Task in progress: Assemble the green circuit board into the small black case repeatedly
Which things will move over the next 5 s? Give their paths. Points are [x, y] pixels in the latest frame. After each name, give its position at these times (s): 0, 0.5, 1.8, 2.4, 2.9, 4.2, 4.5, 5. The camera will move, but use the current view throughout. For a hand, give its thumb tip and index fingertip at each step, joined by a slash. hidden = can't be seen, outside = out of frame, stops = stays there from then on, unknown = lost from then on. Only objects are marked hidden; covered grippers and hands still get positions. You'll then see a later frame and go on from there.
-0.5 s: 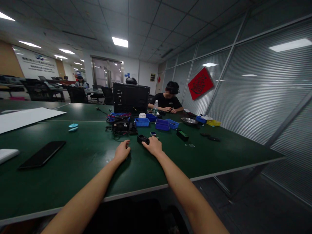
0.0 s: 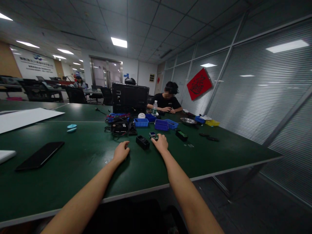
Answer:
small black case: [142, 142] [142, 142] [141, 142] [141, 143] [142, 145] [140, 149] stops
green circuit board: [154, 136] [152, 138] [154, 136] [154, 136] [154, 136] [145, 141] [148, 132] [140, 139]
left hand: [127, 149]/[129, 142] [128, 149]/[129, 143] [128, 149]/[130, 144] [128, 149]/[130, 144] [128, 148]/[129, 142] [137, 152]/[137, 143] [136, 150]/[134, 142] [135, 149]/[133, 141]
right hand: [153, 139]/[157, 136] [155, 138]/[156, 139] [142, 144]/[144, 138] [141, 145]/[143, 139] [145, 140]/[146, 143] [148, 143]/[149, 139] [151, 136]/[152, 132] [145, 142]/[144, 136]

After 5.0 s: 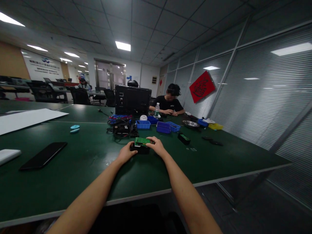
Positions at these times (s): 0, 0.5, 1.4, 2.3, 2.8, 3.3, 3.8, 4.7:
small black case: [140, 149] [141, 148] [141, 148] [146, 145] [162, 141] [160, 140] stops
green circuit board: [142, 141] [142, 142] [141, 143] [147, 142] [163, 138] [161, 138] [156, 141] hidden
right hand: [147, 144]/[146, 138] [146, 144]/[146, 138] [144, 146]/[144, 141] [148, 147]/[150, 142] [162, 140]/[167, 141] [160, 142]/[165, 139] stops

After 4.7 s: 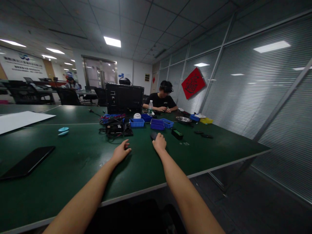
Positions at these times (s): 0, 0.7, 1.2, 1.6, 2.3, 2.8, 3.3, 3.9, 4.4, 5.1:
small black case: [154, 136] [150, 138] [135, 142] [129, 142] [129, 141] [111, 145] [96, 145] [75, 145] [125, 143] [136, 142]
left hand: [130, 149]/[129, 140] [130, 149]/[128, 140] [130, 147]/[128, 140] [131, 145]/[127, 138] [128, 147]/[130, 141] [110, 150]/[112, 143] unknown
right hand: [155, 140]/[158, 136] [151, 137]/[155, 137] [144, 139]/[143, 141] [138, 147]/[133, 145] [143, 142]/[140, 143] [145, 141]/[144, 141] [145, 141]/[143, 142] [145, 141]/[143, 142] [145, 141]/[143, 142] [134, 147]/[139, 136]

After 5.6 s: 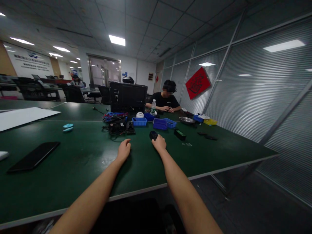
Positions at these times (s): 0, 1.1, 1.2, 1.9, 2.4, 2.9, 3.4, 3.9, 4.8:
left hand: [129, 144]/[131, 140] [132, 144]/[132, 141] [133, 145]/[133, 141] [132, 142]/[134, 141] [134, 142]/[133, 141] [131, 143]/[134, 142] [130, 145]/[134, 146] stops

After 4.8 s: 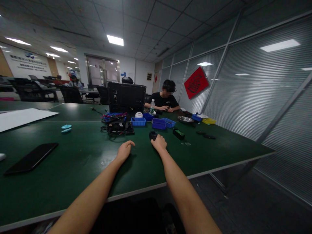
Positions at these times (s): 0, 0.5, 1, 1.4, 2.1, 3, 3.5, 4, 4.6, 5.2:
small black case: [153, 136] [153, 136] [153, 136] [154, 134] [146, 134] [139, 142] [138, 145] stops
left hand: [130, 145]/[134, 146] [130, 145]/[134, 146] [130, 145]/[134, 146] [130, 145]/[134, 146] [130, 145]/[134, 146] [132, 142]/[132, 140] [137, 148]/[139, 143] stops
right hand: [152, 139]/[157, 137] [152, 140]/[157, 137] [151, 139]/[157, 136] [153, 137]/[158, 135] [147, 136]/[149, 131] [142, 142]/[143, 140] [154, 136]/[156, 135] [154, 138]/[156, 138] [155, 138]/[157, 136] [153, 138]/[158, 136]

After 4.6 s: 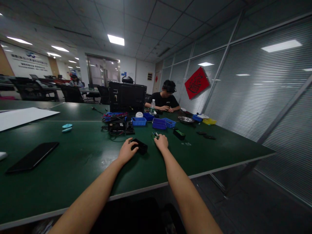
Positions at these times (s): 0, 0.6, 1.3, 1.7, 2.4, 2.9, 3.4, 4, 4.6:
small black case: [139, 146] [138, 146] [137, 144] [138, 145] [138, 145] [142, 141] [155, 137] stops
green circuit board: [156, 136] [154, 136] [146, 130] [138, 138] [138, 142] [142, 139] [155, 134] hidden hidden
left hand: [137, 148]/[137, 144] [136, 147]/[135, 145] [133, 147]/[128, 135] [134, 148]/[128, 135] [134, 148]/[128, 134] [132, 146]/[127, 135] [132, 145]/[128, 136] stops
right hand: [155, 138]/[158, 136] [154, 138]/[159, 136] [150, 134]/[151, 131] [143, 141]/[142, 135] [143, 144]/[142, 138] [144, 144]/[146, 139] [158, 136]/[160, 137] [153, 141]/[156, 137] [149, 141]/[152, 133]

